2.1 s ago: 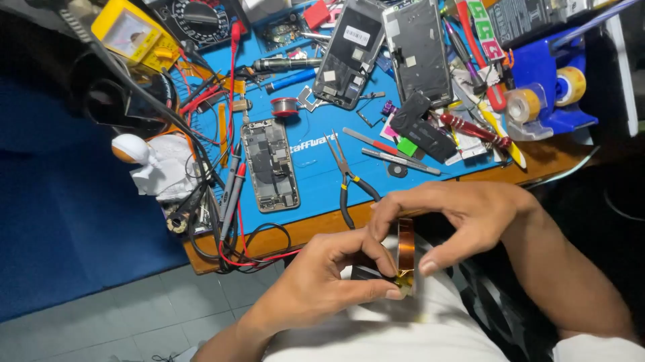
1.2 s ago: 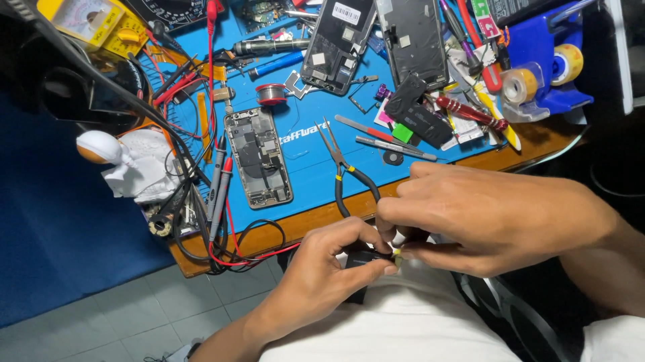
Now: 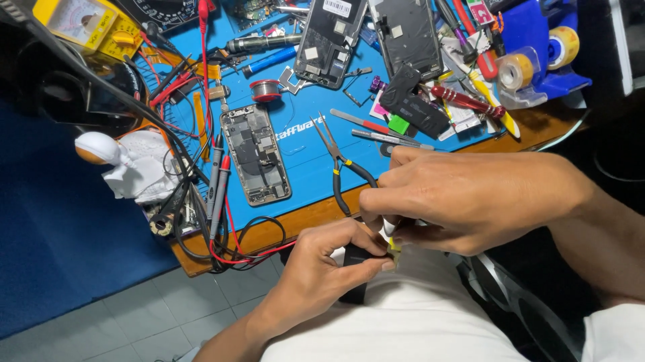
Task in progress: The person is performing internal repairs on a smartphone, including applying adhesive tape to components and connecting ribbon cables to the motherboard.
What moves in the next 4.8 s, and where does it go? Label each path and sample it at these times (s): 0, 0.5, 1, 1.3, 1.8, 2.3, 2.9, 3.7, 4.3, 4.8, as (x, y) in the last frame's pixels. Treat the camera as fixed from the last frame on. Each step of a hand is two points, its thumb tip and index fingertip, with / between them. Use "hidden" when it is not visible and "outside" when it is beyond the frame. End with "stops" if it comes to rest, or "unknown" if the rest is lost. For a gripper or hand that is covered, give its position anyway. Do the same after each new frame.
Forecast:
black phone battery: (355, 261) (354, 268) (346, 278) (343, 292) (330, 293) (332, 289) (334, 280) (336, 279) (334, 280) (331, 283)
amber Kapton tape roll: (399, 227) (394, 223) (387, 234) (383, 240) (366, 265) (367, 261) (372, 261) (374, 249) stops
left hand: (392, 263)/(385, 258) (389, 276)/(382, 267) (377, 292)/(368, 280) (371, 289)/(360, 276) (344, 268)/(330, 262) (336, 262)/(336, 242) (336, 252)/(339, 232) (336, 245)/(341, 236) (333, 244)/(336, 233) (331, 244)/(339, 243)
right hand: (397, 237)/(401, 235) (390, 244)/(384, 235) (383, 253)/(379, 248) (375, 258)/(374, 251) (360, 242)/(343, 245) (370, 245)/(347, 239) (354, 247)/(343, 235) (365, 270)/(347, 237) (360, 283)/(342, 246) (366, 279)/(345, 249)

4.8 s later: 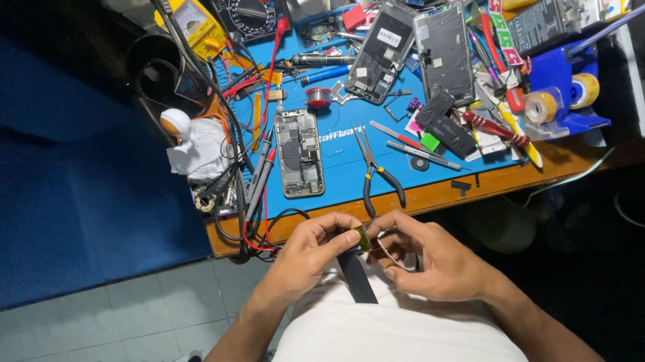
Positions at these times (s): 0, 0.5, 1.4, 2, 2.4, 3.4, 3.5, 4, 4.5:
amber Kapton tape roll: (396, 248) (396, 249) (404, 265) (409, 274) (411, 281) (413, 287) (418, 285) (427, 278) (423, 280)
right hand: (386, 273)/(370, 242) (391, 273)/(367, 233) (390, 240)/(373, 237) (389, 251)/(376, 242) (394, 259)/(380, 244) (393, 265)/(380, 252) (395, 263)/(385, 253) (403, 257)/(390, 248) (401, 257)/(389, 248)

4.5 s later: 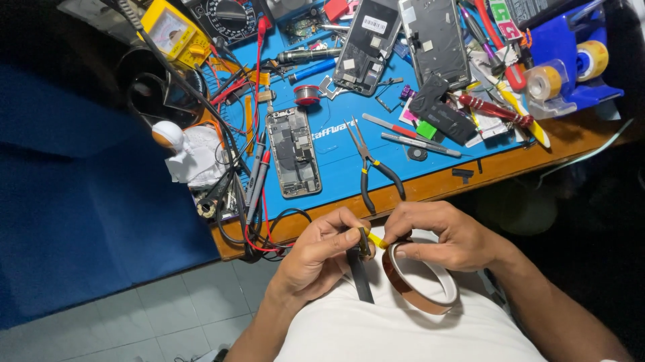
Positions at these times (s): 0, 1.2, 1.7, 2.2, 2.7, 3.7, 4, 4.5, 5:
black phone battery: (358, 267) (352, 267) (353, 267) (354, 268) (355, 266) (350, 264) (345, 256) (347, 248) (354, 216)
amber Kapton tape roll: (419, 276) (408, 277) (405, 282) (406, 282) (408, 283) (411, 288) (419, 281) (402, 281) (392, 282)
left hand: (357, 232)/(358, 231) (356, 230)/(359, 228) (351, 228)/(356, 230) (357, 230)/(358, 230) (364, 244)/(359, 229) (360, 242)/(353, 235) (357, 245)/(353, 217) (354, 248)/(351, 234) (363, 260)/(356, 253)
right hand: (397, 253)/(384, 244) (386, 253)/(378, 248) (381, 258)/(373, 254) (382, 261)/(377, 256) (383, 263)/(378, 257) (382, 267)/(377, 258) (388, 269)/(378, 255) (381, 255)/(372, 242) (381, 251)/(371, 237)

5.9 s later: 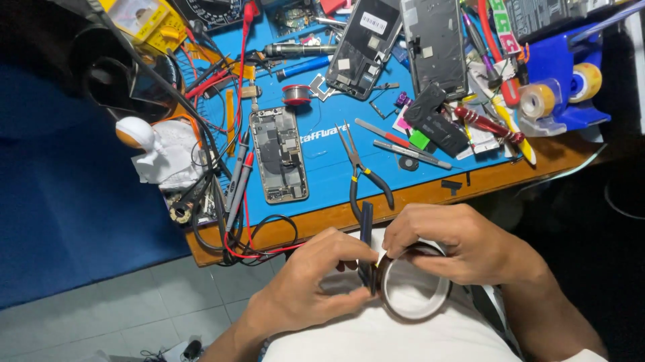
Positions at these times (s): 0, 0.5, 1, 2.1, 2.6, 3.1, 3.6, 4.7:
black phone battery: (366, 244) (374, 216) (364, 206) (372, 206) (357, 219) (291, 215) (305, 204) (319, 214)
amber Kapton tape roll: (413, 282) (403, 232) (397, 216) (409, 203) (399, 212) (337, 203) (343, 197) (350, 196)
silver craft knife: (412, 155) (412, 155) (412, 155) (412, 155) (412, 155) (412, 155) (405, 150) (438, 238)
left hand: (374, 291)/(375, 256) (346, 221)/(356, 224) (368, 242)/(371, 208) (370, 237)/(367, 192) (363, 245)/(360, 212) (307, 243)/(301, 207) (318, 231)/(314, 202) (333, 238)/(335, 209)
right hand: (402, 258)/(393, 257) (390, 237)/(389, 238) (408, 265)/(395, 263) (394, 221)/(416, 200) (384, 231)/(394, 208) (427, 142)/(426, 136) (422, 170)/(415, 153) (402, 239)/(397, 231)

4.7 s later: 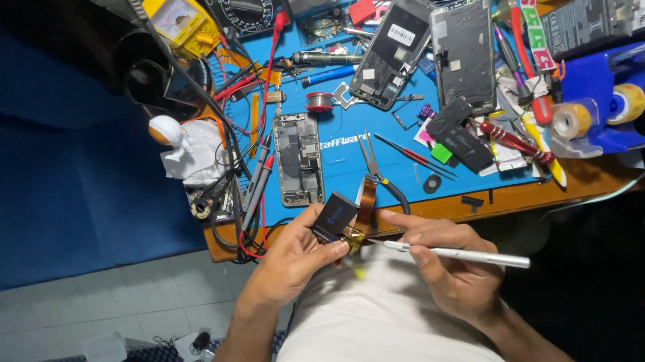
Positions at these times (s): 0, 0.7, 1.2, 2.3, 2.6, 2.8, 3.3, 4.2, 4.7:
black phone battery: (335, 219) (340, 216) (327, 213) (328, 230) (332, 228) (332, 235) (332, 240) (331, 243) (337, 242)
amber Kapton tape roll: (367, 204) (358, 227) (359, 205) (362, 204) (364, 206) (364, 207) (364, 206) stops
silver craft knife: (453, 253) (416, 201) (423, 197) (439, 249) (434, 263) (432, 264) (427, 262) (415, 267) (413, 270)
left hand: (347, 244)/(351, 215) (343, 253)/(354, 218) (337, 243)/(347, 213) (341, 249)/(348, 232) (345, 253)/(348, 227) (350, 260)/(342, 238) (347, 260)/(340, 241) (345, 258)/(333, 248) (346, 258)/(356, 239)
right hand: (416, 251)/(411, 243) (379, 227)/(403, 222) (372, 204)/(403, 214) (391, 249)/(388, 244) (393, 262)/(383, 263) (393, 259)/(381, 261) (382, 259)/(380, 257) (373, 264)/(370, 259) (373, 270)/(369, 260)

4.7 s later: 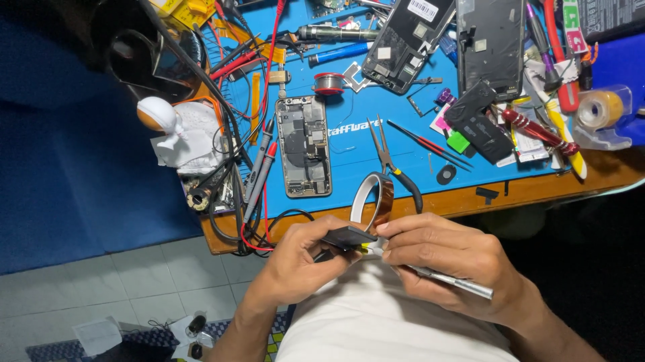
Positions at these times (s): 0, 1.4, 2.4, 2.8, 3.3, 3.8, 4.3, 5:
black phone battery: (348, 238) (342, 233) (334, 223) (341, 229) (339, 222) (339, 189) (357, 188) (386, 214)
amber Kapton tape roll: (372, 203) (372, 205) (373, 216) (412, 223) (533, 116) (554, 66) (541, 70) (554, 75)
silver craft knife: (435, 274) (429, 272) (433, 217) (457, 210) outside (635, 71) (584, 56) hidden
left hand: (357, 256)/(369, 236) (348, 253)/(365, 232) (350, 256)/(350, 214) (358, 267)/(355, 243) (364, 234)/(348, 222) (367, 218)/(356, 195) (380, 213)/(369, 192) (375, 227)/(391, 215)
right hand: (393, 272)/(388, 262) (389, 271)/(381, 258) (396, 212)/(419, 225) (424, 207)/(447, 223) (574, 95)/(608, 113) (588, 49)/(608, 69) (590, 74)/(564, 69) (423, 212)/(404, 206)

